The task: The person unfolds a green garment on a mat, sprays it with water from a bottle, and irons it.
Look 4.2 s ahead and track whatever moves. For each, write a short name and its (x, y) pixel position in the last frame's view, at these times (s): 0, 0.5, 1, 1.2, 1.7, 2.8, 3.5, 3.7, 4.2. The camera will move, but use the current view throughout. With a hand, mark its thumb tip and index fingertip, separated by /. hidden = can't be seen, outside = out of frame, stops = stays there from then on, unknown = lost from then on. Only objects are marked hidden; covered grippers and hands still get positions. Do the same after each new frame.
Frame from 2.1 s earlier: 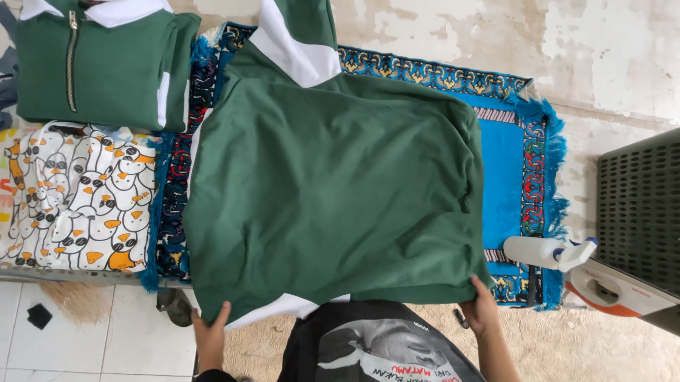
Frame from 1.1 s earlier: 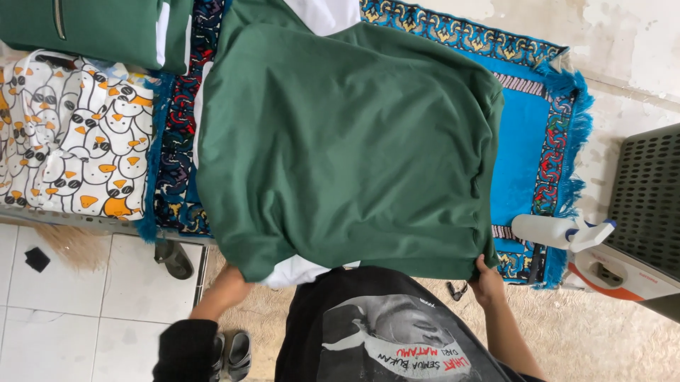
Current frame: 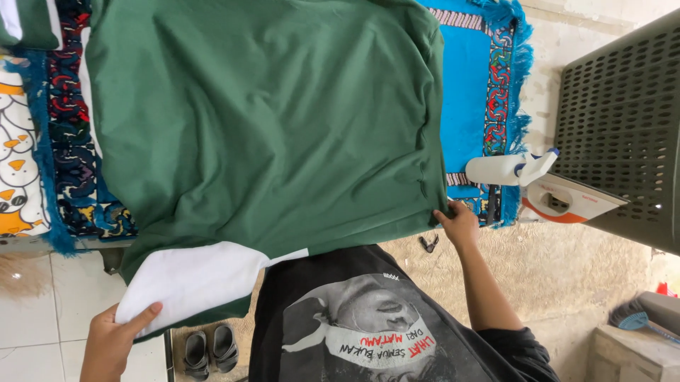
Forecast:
green sweatshirt with white panels: (266, 122) (269, 129) (271, 140) (275, 135) (246, 60) (289, 79) (292, 91) (283, 105) (284, 105)
left hand: (160, 298)/(147, 310) (131, 301)/(120, 302) (112, 305)/(112, 312) (136, 308)/(145, 310) outside (153, 237)/(150, 212) (168, 315)/(166, 328) (164, 335)/(163, 359) (106, 176)/(102, 189)
right hand: (435, 211)/(446, 205) (461, 227)/(456, 218) (460, 235)/(450, 233) (447, 242)/(456, 230) (524, 41)/(512, 29) (437, 186)/(437, 184) (441, 187)/(439, 183) (436, 196)/(434, 189) (450, 191)/(450, 197)

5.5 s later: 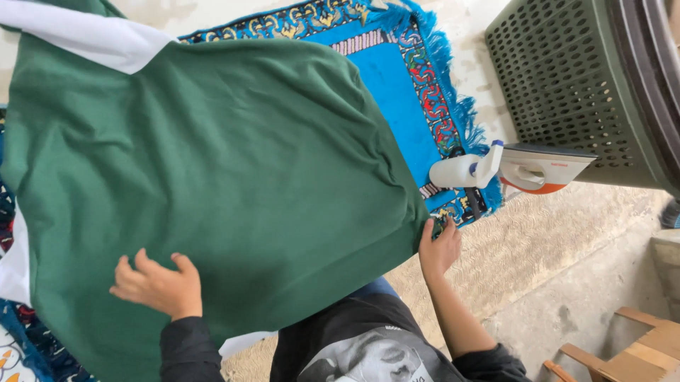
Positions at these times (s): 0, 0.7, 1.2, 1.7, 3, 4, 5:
green sweatshirt with white panels: (207, 191) (224, 172) (239, 154) (231, 168) (222, 203) (232, 214) (220, 221)
white spray bottle: (463, 171) (463, 171) (463, 171) (463, 171) (459, 167) (319, 359) (333, 352)
left hand: (175, 257)/(148, 253) (327, 73)/(325, 69) (341, 56)/(332, 28) (398, 231)/(401, 201) (416, 271)/(420, 234) (154, 349)/(135, 359) (141, 361)/(121, 368)
right hand: (429, 220)/(444, 219) (412, 229)/(415, 224) (418, 228)/(431, 227) (423, 228)/(433, 216) (436, 179)/(496, 151) (307, 366)/(305, 357) (314, 360)/(315, 342)

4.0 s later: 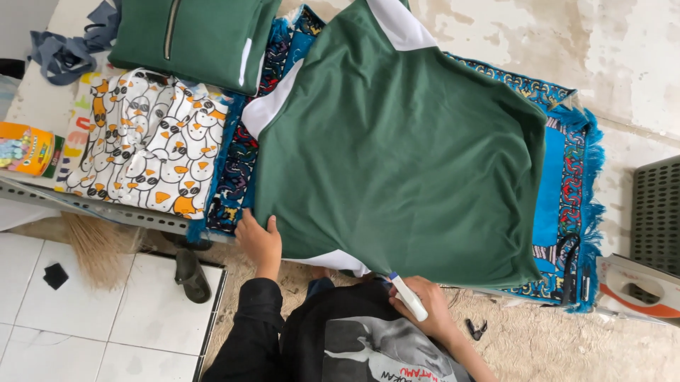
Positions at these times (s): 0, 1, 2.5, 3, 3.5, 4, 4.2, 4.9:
white spray bottle: (408, 300) (415, 307) (456, 338) (445, 361) (424, 333) (480, 343) (516, 342) (591, 215)
left hand: (271, 218)/(252, 216) (268, 215)/(248, 211) (304, 258)/(326, 239) (321, 260)/(327, 238) (334, 235)/(324, 205) (336, 236)/(326, 209) (382, 252)/(384, 223) (412, 281)/(446, 271)
right hand: (391, 301)/(393, 294) (393, 304)/(400, 292) (456, 318)/(460, 319) (439, 343)/(441, 341) (403, 324)/(412, 306) (465, 332)/(467, 332) (499, 318)/(506, 313) (597, 249)/(637, 261)

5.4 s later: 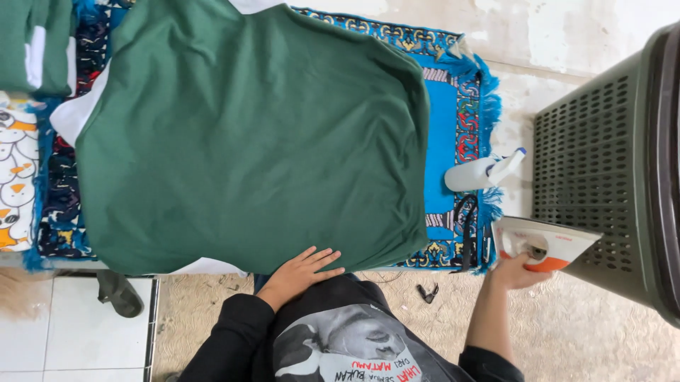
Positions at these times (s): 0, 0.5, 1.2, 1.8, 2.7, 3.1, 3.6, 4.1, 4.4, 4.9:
white and orange iron: (544, 245) (336, 239) (301, 187) (385, 165) (370, 185) (272, 216) (237, 200) (215, 132) (189, 213) (176, 189)
left hand: (313, 274)/(342, 266) (257, 274)/(272, 253) (252, 276)/(257, 256) (235, 275)/(232, 247) (276, 273)/(291, 255) (216, 280)/(215, 253) (151, 258)/(126, 246) (124, 230)/(125, 236) (123, 234)/(128, 239) (118, 234)/(127, 238)
right hand: (524, 247)/(555, 264) (354, 257)/(356, 233) (316, 192)/(316, 174) (391, 160)/(401, 155) (375, 190)/(380, 180) (288, 213)/(287, 202) (250, 203)/(247, 186) (222, 134)/(225, 119) (210, 210)/(206, 197) (191, 193)/(191, 179)

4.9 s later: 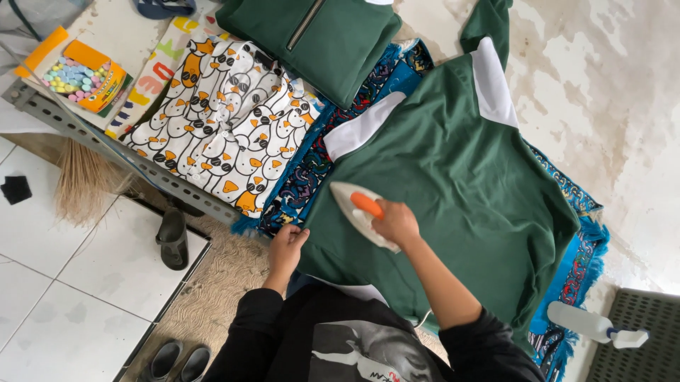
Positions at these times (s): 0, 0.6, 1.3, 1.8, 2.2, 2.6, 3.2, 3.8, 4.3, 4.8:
white and orange iron: (364, 214) (363, 228) (348, 248) (363, 243) (477, 262) (445, 276) (416, 252) (507, 292) (507, 325) (541, 353)
left hand: (308, 230)/(302, 233) (311, 235)/(301, 232) (306, 244)/(291, 243) (302, 243)/(288, 245) (293, 243)/(286, 245) (350, 242)/(342, 217) (345, 245)/(326, 214) (375, 277)/(372, 264) (356, 269)/(361, 266) (354, 264)/(359, 259)
right hand: (375, 224)/(374, 210) (375, 236)/(374, 221) (363, 247)/(357, 233) (373, 246)/(368, 232) (477, 264)/(485, 258) (439, 283)/(439, 267) (405, 260)/(407, 244) (493, 298)/(498, 294) (499, 334)/(501, 345) (517, 347)/(512, 353)

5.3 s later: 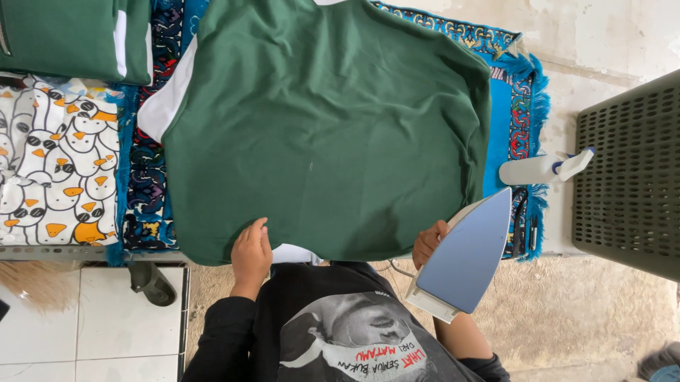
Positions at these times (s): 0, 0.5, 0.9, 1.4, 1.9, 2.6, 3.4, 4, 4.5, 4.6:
white and orange iron: (463, 255) (492, 262) (530, 255) (535, 267) (570, 235) (550, 233) (512, 216) stops
left hand: (263, 229)/(266, 220) (283, 226)/(284, 219) (269, 231)/(275, 228) (245, 248)/(250, 239) (197, 310)/(182, 323) (319, 225)/(298, 201) (316, 230)/(284, 207) (315, 230)/(284, 206) (315, 230)/(285, 207) (312, 220)/(290, 200)
right hand: (436, 240)/(433, 245) (435, 240)/(431, 244) (464, 256)/(458, 257) (522, 291)/(525, 294) (560, 236)/(586, 239) (509, 232)/(534, 242) (345, 118)/(344, 92) (320, 186)/(307, 177) (320, 176)/(313, 166) (318, 175)/(313, 168)

